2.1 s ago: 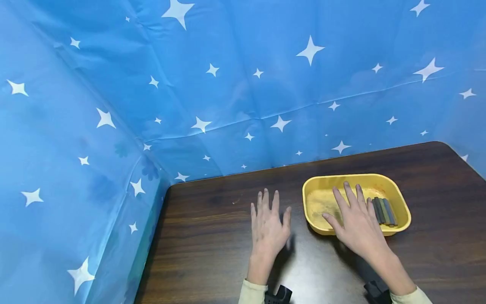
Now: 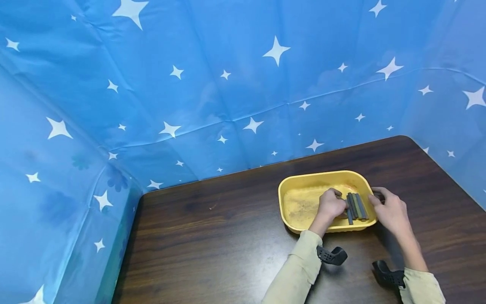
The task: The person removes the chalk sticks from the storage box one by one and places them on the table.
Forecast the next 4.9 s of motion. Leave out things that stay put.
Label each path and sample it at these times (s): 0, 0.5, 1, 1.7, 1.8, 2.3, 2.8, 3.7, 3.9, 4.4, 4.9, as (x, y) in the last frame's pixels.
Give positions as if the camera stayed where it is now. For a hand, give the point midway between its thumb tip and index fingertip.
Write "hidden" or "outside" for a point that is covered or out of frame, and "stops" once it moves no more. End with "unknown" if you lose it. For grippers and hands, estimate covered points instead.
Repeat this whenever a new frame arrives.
dark green chalk stick: (350, 207) hidden hidden (329, 198) (323, 195) (269, 203) (243, 227) (243, 218) (244, 218) (244, 223) (245, 228)

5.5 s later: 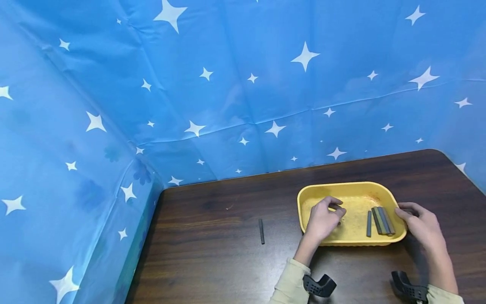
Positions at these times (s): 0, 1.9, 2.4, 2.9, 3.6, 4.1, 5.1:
blue-gray chalk stick: (369, 224) (369, 224) (370, 223) (371, 222) (350, 212) (302, 202) (254, 224)
left hand: (331, 203) (357, 211) unknown

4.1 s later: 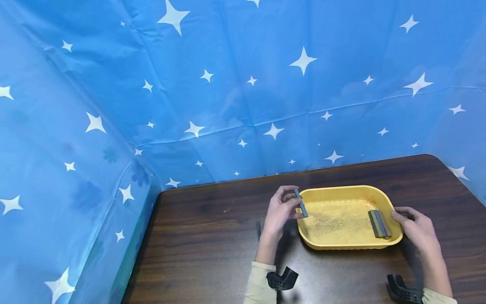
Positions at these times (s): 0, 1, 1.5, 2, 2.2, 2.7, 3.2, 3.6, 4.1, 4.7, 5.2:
blue-gray chalk stick: (301, 203) (252, 226) (254, 233) stops
left hand: (291, 190) (245, 211) (248, 219) (248, 218) (247, 213) (255, 203) (282, 194) (303, 195) (330, 199) (346, 204) (356, 206)

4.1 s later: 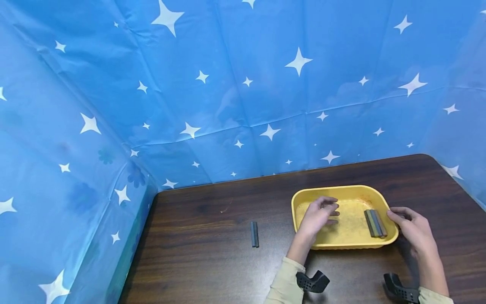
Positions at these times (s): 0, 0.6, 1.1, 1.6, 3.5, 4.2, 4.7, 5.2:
olive green chalk stick: (372, 223) (372, 223) (372, 223) (372, 223) (375, 222) (377, 222) (373, 222) (359, 213)
left hand: (326, 199) (342, 204) (352, 206) (356, 206) (359, 214) (361, 216) (356, 208) (343, 200)

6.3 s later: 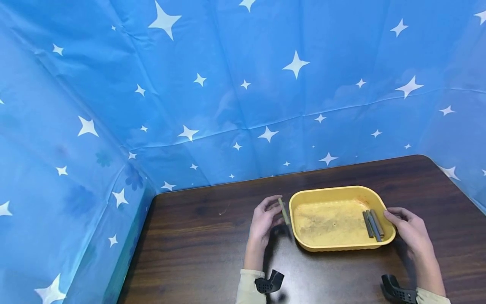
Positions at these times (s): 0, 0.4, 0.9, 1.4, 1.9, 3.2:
olive green chalk stick: (284, 211) (252, 222) (245, 234) (248, 235) stops
left hand: (274, 197) (244, 208) (238, 218) (241, 220) (241, 210) (329, 199)

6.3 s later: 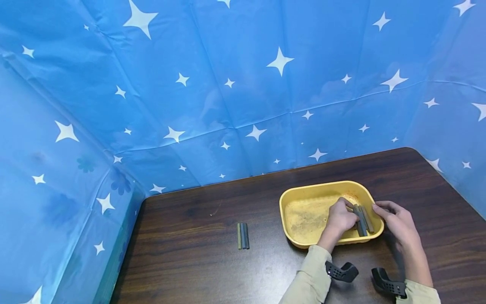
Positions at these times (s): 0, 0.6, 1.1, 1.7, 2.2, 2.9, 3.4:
dark gray chalk stick: (357, 221) (341, 215) (316, 205) (251, 221) (224, 243) (231, 239) (236, 236)
left hand: (341, 209) (329, 202) (302, 193) (242, 206) (216, 225) (225, 224) (228, 221)

